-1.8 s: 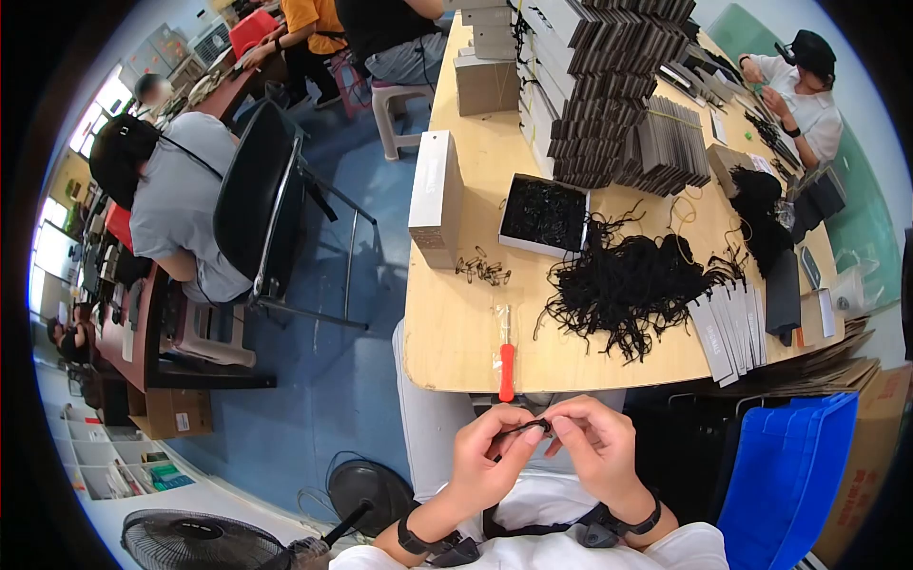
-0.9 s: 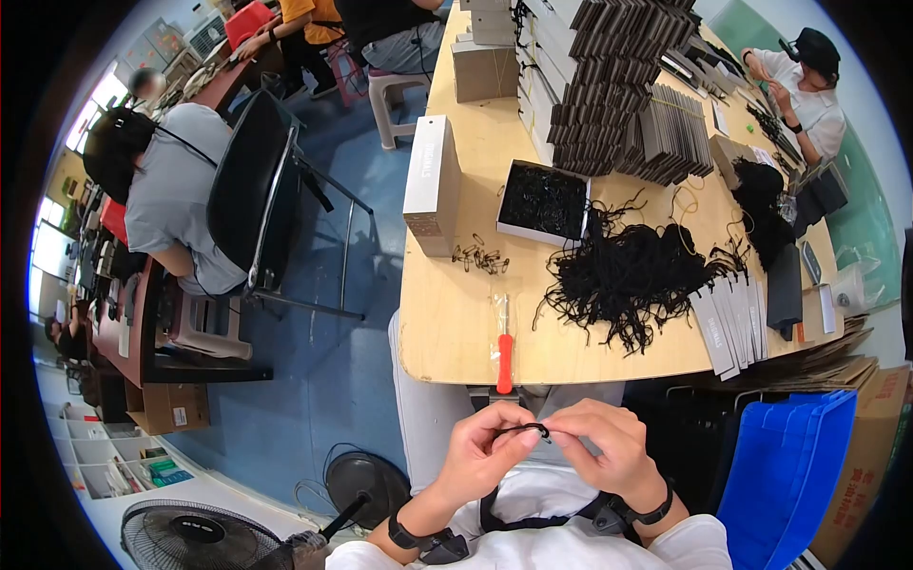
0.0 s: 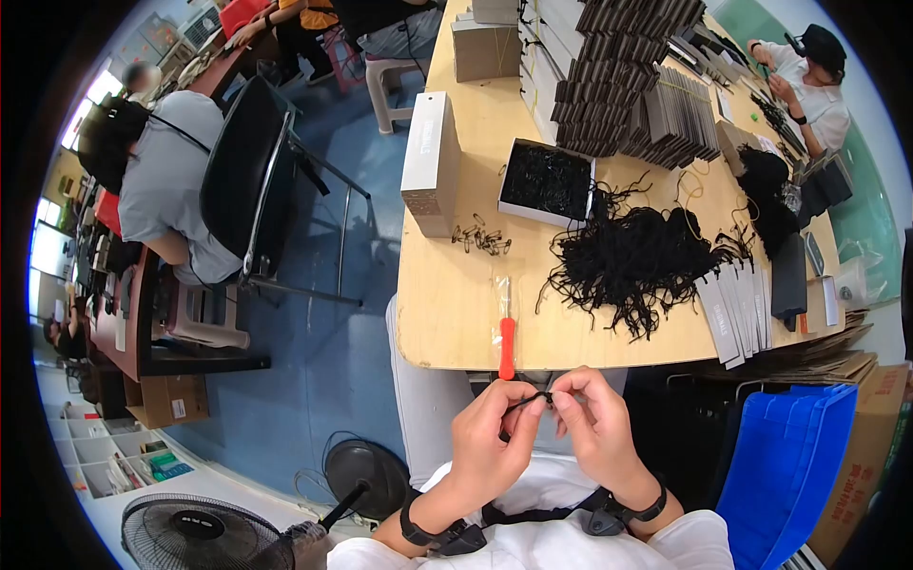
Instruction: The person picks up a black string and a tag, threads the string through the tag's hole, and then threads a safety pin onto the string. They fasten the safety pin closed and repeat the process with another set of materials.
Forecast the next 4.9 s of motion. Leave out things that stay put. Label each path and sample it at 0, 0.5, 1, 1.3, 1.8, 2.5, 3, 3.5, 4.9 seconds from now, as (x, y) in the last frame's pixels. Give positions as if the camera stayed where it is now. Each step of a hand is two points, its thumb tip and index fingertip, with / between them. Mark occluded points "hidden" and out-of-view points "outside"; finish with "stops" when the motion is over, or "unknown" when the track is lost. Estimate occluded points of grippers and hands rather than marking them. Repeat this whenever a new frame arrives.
black string: (526, 400) (530, 405) (520, 405) (515, 405) (517, 409) (516, 415) (522, 421) (530, 423) (512, 444)
left hand: (535, 401)/(529, 394) (533, 402)/(529, 397) (538, 408)/(541, 404) (533, 409)/(539, 401) (536, 403)/(536, 396) (532, 406)/(537, 398) (540, 415)/(540, 408) (544, 419)/(550, 413) (454, 437)/(448, 424)
right hand: (558, 398)/(558, 392) (555, 400)/(554, 392) (550, 405)/(557, 396) (554, 409)/(556, 396) (563, 407)/(559, 390) (550, 426)/(556, 390) (560, 417)/(559, 387) (550, 425)/(552, 403) (569, 442)/(567, 440)

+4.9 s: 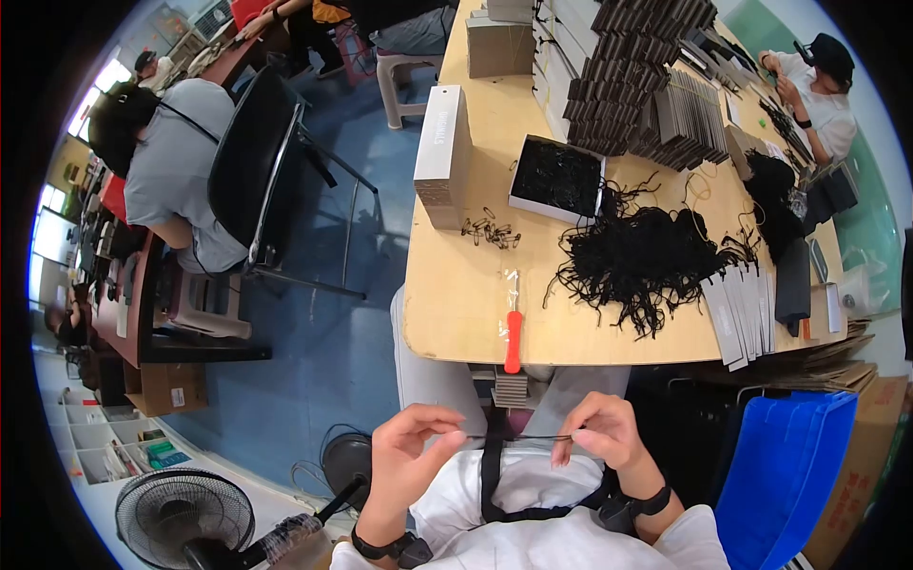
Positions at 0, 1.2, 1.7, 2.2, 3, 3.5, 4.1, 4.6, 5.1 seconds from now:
black string: (516, 437) (506, 444) (531, 408) (531, 415) (530, 425) (540, 444) (551, 426) (590, 328) hidden
long grey paper tag: hidden hidden hidden hidden hidden hidden (552, 446) (632, 397) (723, 316)
left hand: (458, 429)/(452, 416) (433, 421)/(436, 405) (495, 409)/(496, 408) (489, 419)/(494, 418) (502, 429)/(497, 425) (536, 457)/(535, 450) (537, 397)/(534, 393) (551, 294)/(548, 283) (538, 306)/(539, 279)
right hand: (574, 437)/(572, 435) (564, 466)/(566, 463) (552, 413)/(552, 405) (545, 417)/(546, 411) (562, 436)/(562, 427) (542, 443)/(551, 437) (531, 464)/(524, 414) (658, 416)/(626, 400) (724, 343)/(748, 322)

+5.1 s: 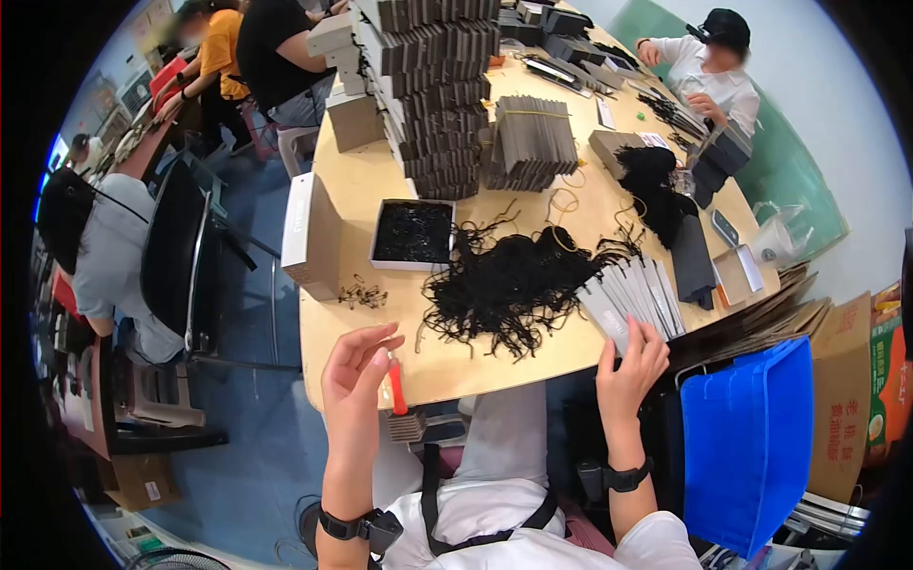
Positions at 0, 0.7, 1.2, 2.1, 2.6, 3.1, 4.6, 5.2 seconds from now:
black string: hidden (455, 375) (419, 407) (396, 352) (391, 357) (395, 369) (396, 385) (399, 385)
small black safety pin: hidden hidden hidden (383, 347) (384, 352) (392, 368) (389, 384) (393, 386)
left hand: (385, 353)/(385, 330) (348, 325)/(341, 305) (344, 309)/(339, 302) (372, 350)/(368, 340) (379, 359)/(374, 350) (390, 370)/(385, 366) (380, 389)/(381, 379) (387, 392)/(384, 384)
right hand: (614, 341)/(632, 315) (442, 384)/(453, 380) (418, 415)/(419, 409) (396, 349)/(394, 333) (397, 352)/(395, 343) (397, 363)/(398, 360) (402, 386)/(401, 375) (407, 382)/(408, 371)

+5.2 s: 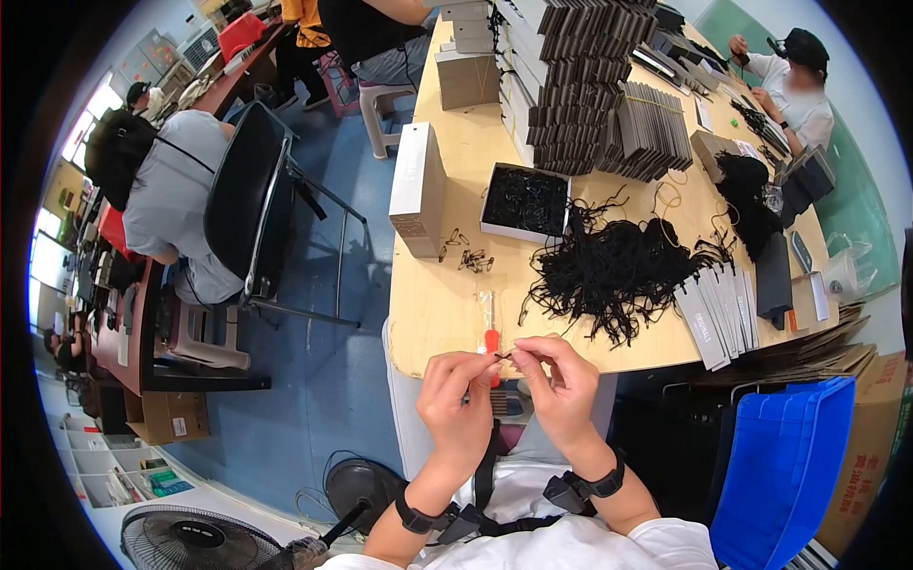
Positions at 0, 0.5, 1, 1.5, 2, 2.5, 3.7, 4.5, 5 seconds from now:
black string: (506, 358) (504, 359) (541, 342) (519, 393) (537, 424) (531, 419) (538, 422) (519, 412) (522, 425)
small black safety pin: (499, 358) (498, 357) (503, 375) (509, 395) (541, 433) hidden hidden hidden (533, 445)
left hand: (490, 364)/(491, 355) (493, 365)/(491, 359) (468, 364)/(464, 367) (496, 390)/(506, 390) (531, 436)/(536, 430) (523, 418)/(528, 410) (530, 419)/(530, 422) (527, 416)/(522, 406) (526, 430)/(534, 424)
right hand: (515, 356)/(519, 343) (512, 361)/(510, 350) (605, 345)/(608, 337) (535, 421)/(551, 411) (543, 421)/(533, 393) (529, 430)/(546, 414) (550, 420)/(551, 415) (544, 407)/(544, 401) (541, 420)/(539, 417)

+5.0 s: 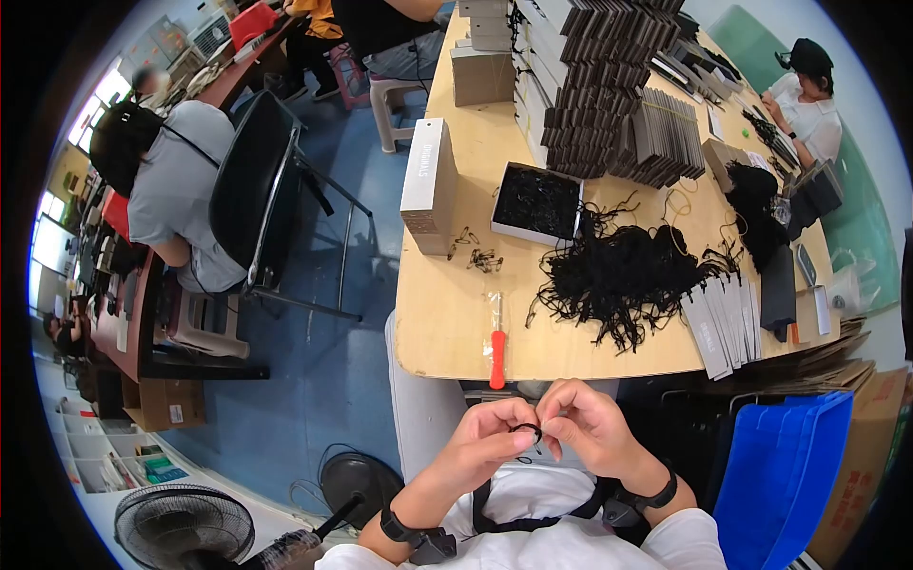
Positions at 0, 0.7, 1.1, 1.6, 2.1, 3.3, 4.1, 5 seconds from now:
black string: (528, 429) (526, 436) (519, 427) (517, 422) (516, 416) (511, 417) (502, 426) (508, 434)
small black safety pin: (538, 449) (538, 453) (539, 440) (538, 432) (538, 428) (539, 417) (540, 422) (541, 425)
left hand: (532, 434)/(540, 428) (529, 447)/(533, 433) (531, 441)/(529, 426) (525, 429)/(526, 419) (527, 424)/(523, 412) (531, 420)/(533, 408) (526, 421)/(529, 414) (530, 425)/(530, 418)
right hand: (547, 424)/(545, 421) (543, 434)/(551, 422) (543, 433)/(550, 419) (544, 427)/(547, 415) (546, 422)/(551, 414) (557, 418)/(552, 401) (545, 435)/(546, 415) (551, 423)/(553, 415)

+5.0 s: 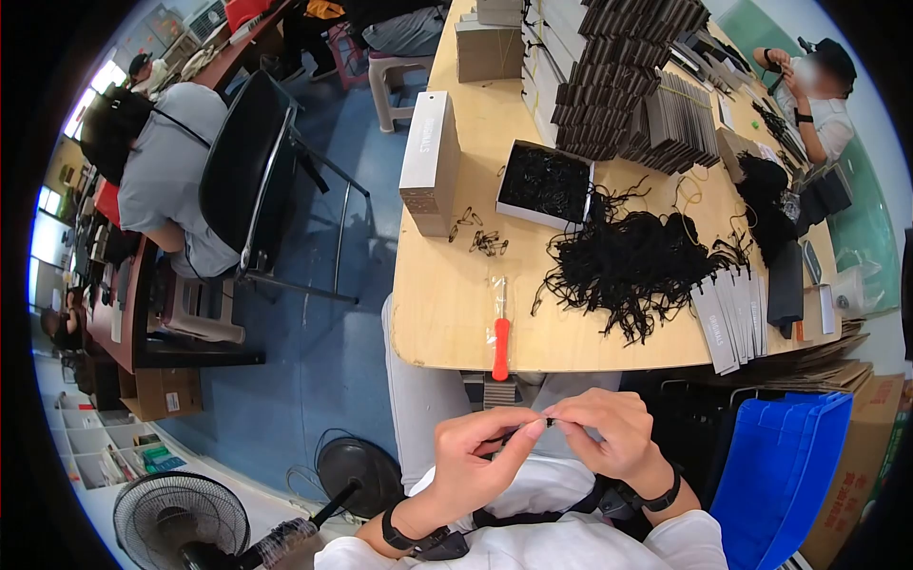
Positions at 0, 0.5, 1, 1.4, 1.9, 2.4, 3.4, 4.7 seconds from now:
black string: (514, 432) (509, 431) (542, 432) (535, 439) (564, 427) (562, 434) (522, 458) (521, 406)
left hand: (537, 423)/(537, 415) (535, 425)/(538, 418) (529, 426)/(519, 429) (490, 436)/(502, 427) (518, 457)/(519, 415) (502, 447)/(511, 411) (446, 426)/(433, 407) (478, 415)/(484, 413)
right hand: (559, 421)/(563, 412) (549, 438)/(551, 406) (556, 435)/(559, 428) (558, 455)/(556, 438) (567, 457)/(562, 445) (607, 434)/(605, 429) (577, 468)/(579, 464) (547, 407)/(547, 400)

